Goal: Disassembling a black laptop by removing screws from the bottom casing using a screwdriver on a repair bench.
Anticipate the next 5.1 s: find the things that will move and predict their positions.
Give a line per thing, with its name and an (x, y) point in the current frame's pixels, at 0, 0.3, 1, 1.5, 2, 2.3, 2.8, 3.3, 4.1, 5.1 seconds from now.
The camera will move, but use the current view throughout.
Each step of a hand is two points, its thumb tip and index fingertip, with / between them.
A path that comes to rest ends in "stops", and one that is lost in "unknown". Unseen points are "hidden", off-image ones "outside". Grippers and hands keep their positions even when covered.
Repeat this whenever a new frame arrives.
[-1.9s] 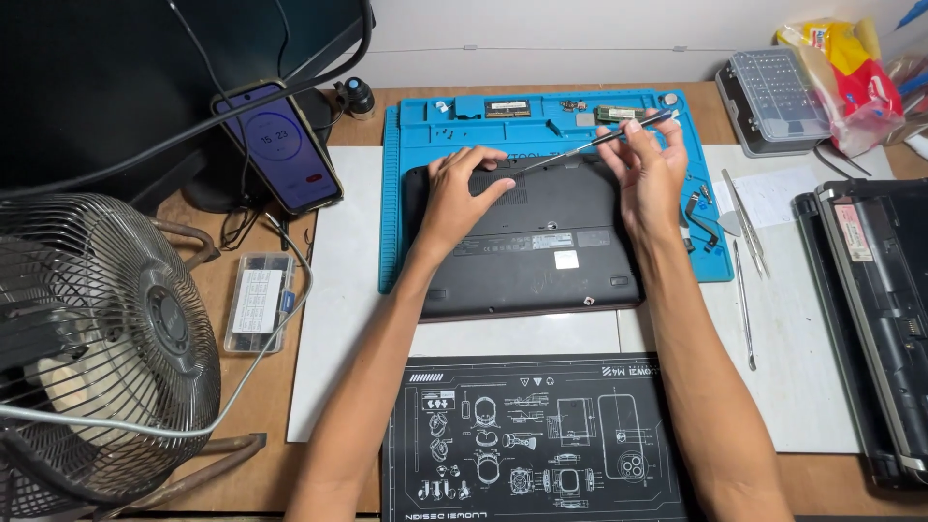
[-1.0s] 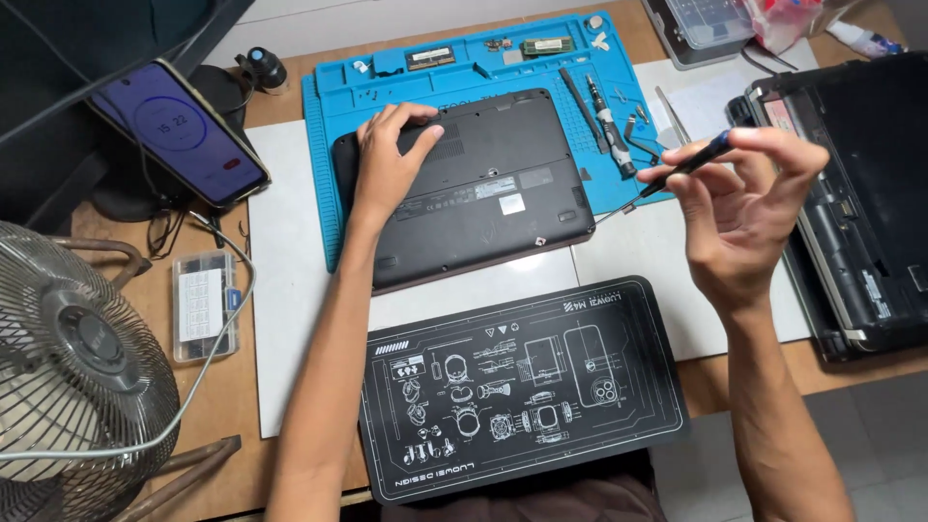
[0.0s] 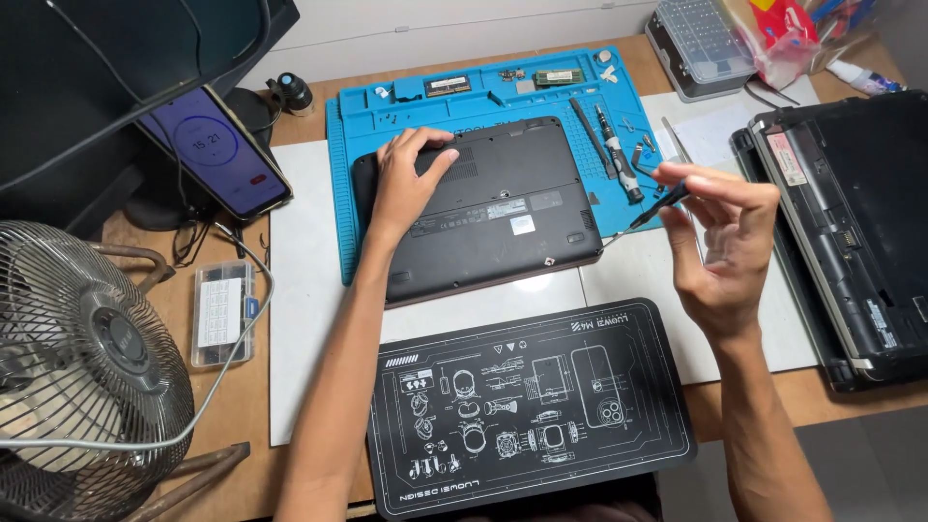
black precision screwdriver with blue cap: (648, 215) (652, 215) (650, 212) (647, 211) (638, 192) (568, 97) (491, 49) (513, 42) (512, 66) (493, 78)
right hand: (666, 210)/(699, 190) (673, 205)/(706, 191) (673, 201)/(704, 185) (650, 209)/(701, 185) (645, 175)/(708, 148) (569, 80)/(624, 41) (494, 13)/outside (516, 8)/outside (525, 40)/(541, 14) (498, 61)/(496, 25)

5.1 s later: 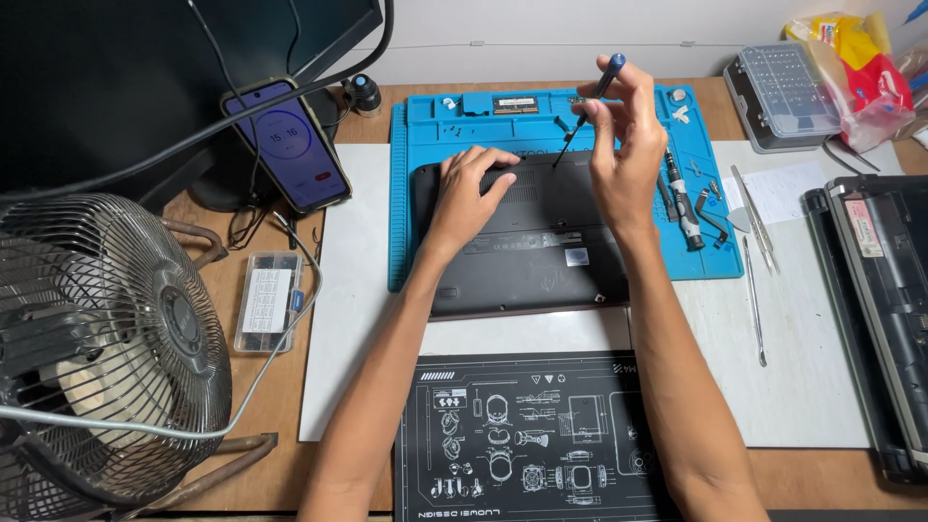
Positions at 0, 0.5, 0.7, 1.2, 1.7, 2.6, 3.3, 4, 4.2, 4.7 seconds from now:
black precision screwdriver with blue cap: (587, 113) (584, 114) (589, 113) (573, 112) (550, 115) (540, 91) (536, 94) (460, 120) (461, 119) (470, 113)
left hand: (512, 175)/(518, 164) (512, 175)/(518, 165) (512, 176)/(518, 165) (510, 175)/(517, 164) (505, 175)/(516, 163) (492, 164)/(503, 154) (427, 145)/(443, 140) (445, 154)/(457, 150) (451, 156)/(462, 157) (457, 157)/(464, 158)
right hand: (596, 97)/(602, 62) (582, 99)/(597, 83) (594, 98)/(600, 70) (585, 103)/(590, 77) (553, 108)/(566, 76) (542, 63)/(560, 25) (534, 72)/(550, 29) (462, 107)/(476, 69) (444, 109)/(469, 70) (461, 87)/(485, 68)

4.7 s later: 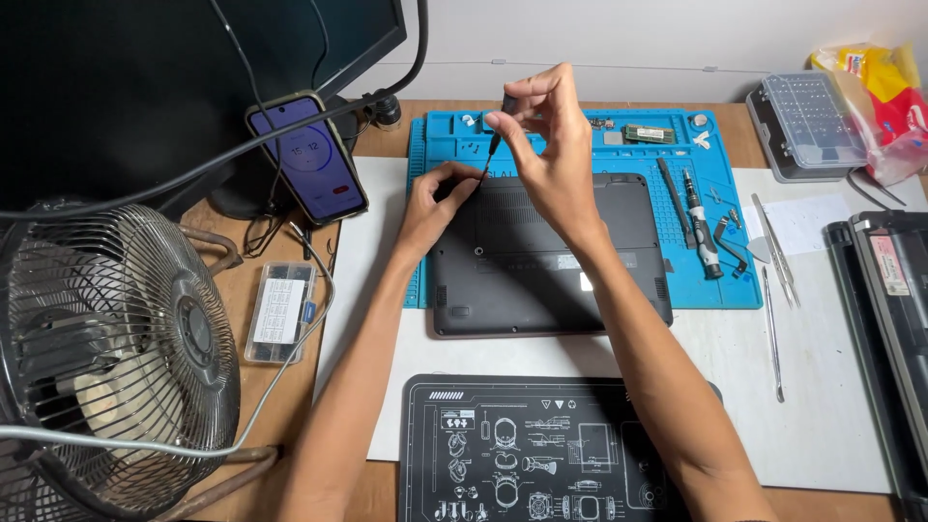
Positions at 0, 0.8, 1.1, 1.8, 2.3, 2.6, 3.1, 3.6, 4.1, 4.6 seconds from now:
black precision screwdriver with blue cap: (496, 139) (488, 138) (488, 140) (492, 134) (490, 136) (484, 137) (473, 132) (418, 128) (398, 150) (403, 138)
left hand: (477, 178)/(484, 178) (479, 180)/(487, 181) (479, 181)/(487, 182) (480, 181)/(486, 180) (480, 181)/(486, 179) (481, 181)/(488, 176) (476, 176)/(479, 177) (466, 169)/(468, 164) (461, 167)/(462, 163) (458, 164)/(462, 160)
right hand: (489, 113)/(513, 96) (490, 116)/(500, 97) (485, 117)/(506, 100) (500, 109)/(504, 87) (492, 114)/(502, 88) (485, 118)/(496, 89) (488, 117)/(505, 72) (489, 182)/(478, 172) (483, 179)/(482, 174) (511, 160)/(501, 153)

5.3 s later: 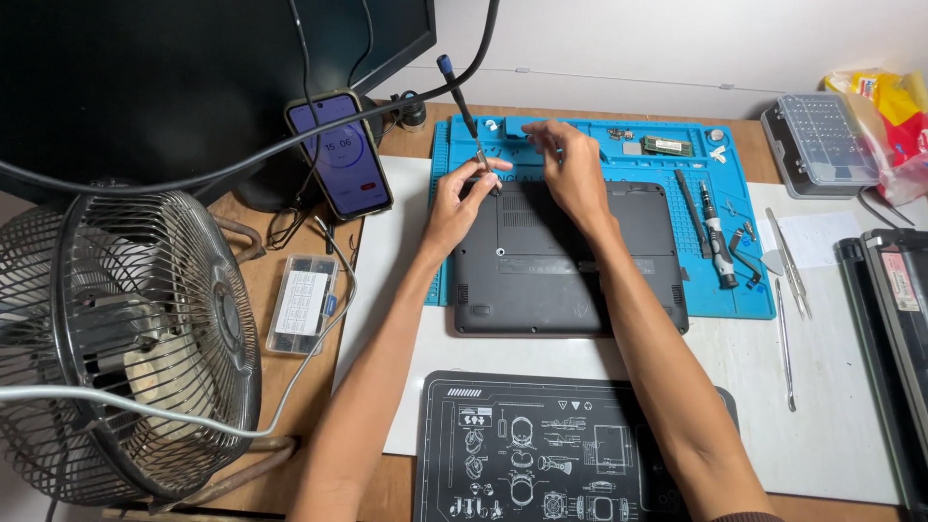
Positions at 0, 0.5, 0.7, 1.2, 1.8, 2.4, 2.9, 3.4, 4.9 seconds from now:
black precision screwdriver with blue cap: (470, 120) (499, 128) (515, 138) (530, 172) (524, 186) (521, 202) (525, 200) (519, 205) (642, 211)
left hand: (496, 173)/(510, 163) (507, 187)/(520, 182) (514, 193)/(527, 191) (515, 230)/(518, 227) (522, 241)/(520, 234) (516, 245)/(512, 239) (518, 249)/(513, 242) (516, 249)/(515, 243) (614, 242)/(619, 244)
right hand: (541, 137)/(523, 126) (526, 149)/(520, 105) (529, 156)/(528, 112) (533, 154)/(536, 149) (526, 169)/(531, 154) (521, 192)/(534, 174) (527, 185)/(545, 169) (522, 198)/(528, 178) (655, 198)/(680, 184)

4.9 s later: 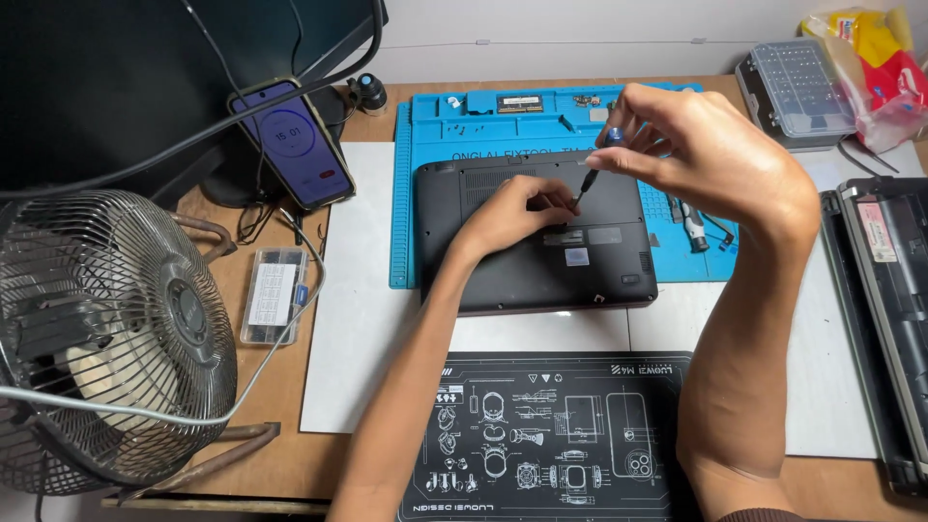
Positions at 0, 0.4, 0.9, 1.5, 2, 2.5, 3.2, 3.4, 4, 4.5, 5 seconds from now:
black precision screwdriver with blue cap: (589, 180) (597, 171) (600, 173) (600, 175) (596, 177) (641, 162) (684, 168) (693, 167) (710, 168) (720, 172) (725, 173)
left hand: (570, 214)/(575, 215) (587, 197)/(606, 183) (595, 176)/(613, 177) (606, 192)/(609, 176) (608, 195)/(586, 189) (605, 193)/(618, 190) (610, 201)/(619, 203) stops
right hand: (591, 164)/(617, 148) (604, 144)/(637, 135) (618, 154)/(622, 144) (606, 155)/(617, 153) (607, 162)/(616, 149) (658, 144)/(675, 137) (701, 141)/(722, 140) (713, 137)/(737, 138) (740, 139)/(764, 140) (757, 137)/(778, 141) (760, 137)/(782, 139)

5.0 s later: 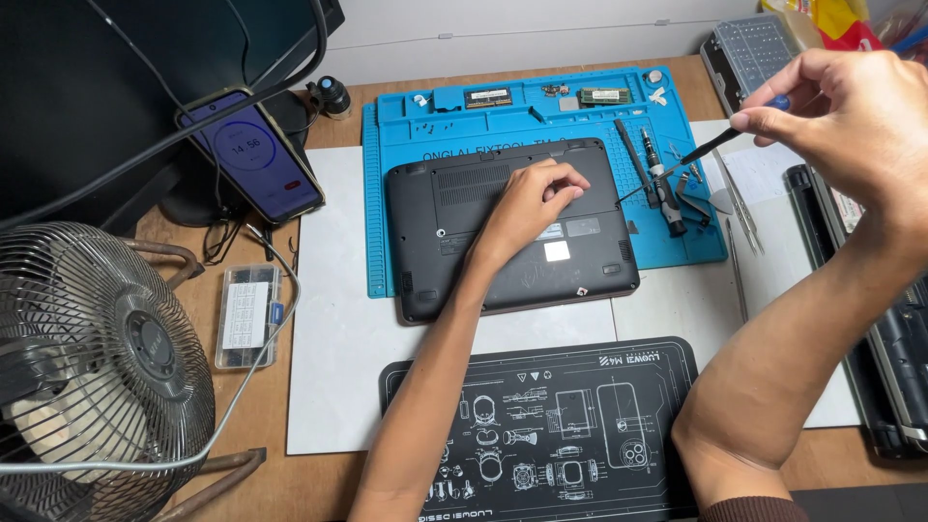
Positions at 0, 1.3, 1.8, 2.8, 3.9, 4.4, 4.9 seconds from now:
black precision screwdriver with blue cap: (697, 154) (673, 159) (668, 156) (686, 146) (677, 150) stops
left hand: (579, 189)/(589, 192) (613, 183)/(628, 178) (659, 173)/(660, 171) (660, 177)/(661, 179) (661, 176)/(655, 183) (658, 175)/(662, 177) (665, 177)/(651, 181)
right hand: (729, 115)/(752, 116) (677, 140)/(708, 138) (668, 126)/(691, 129) (691, 103)/(726, 120) (687, 115)/(714, 109) (696, 126)/(707, 108) (688, 118)/(703, 109)

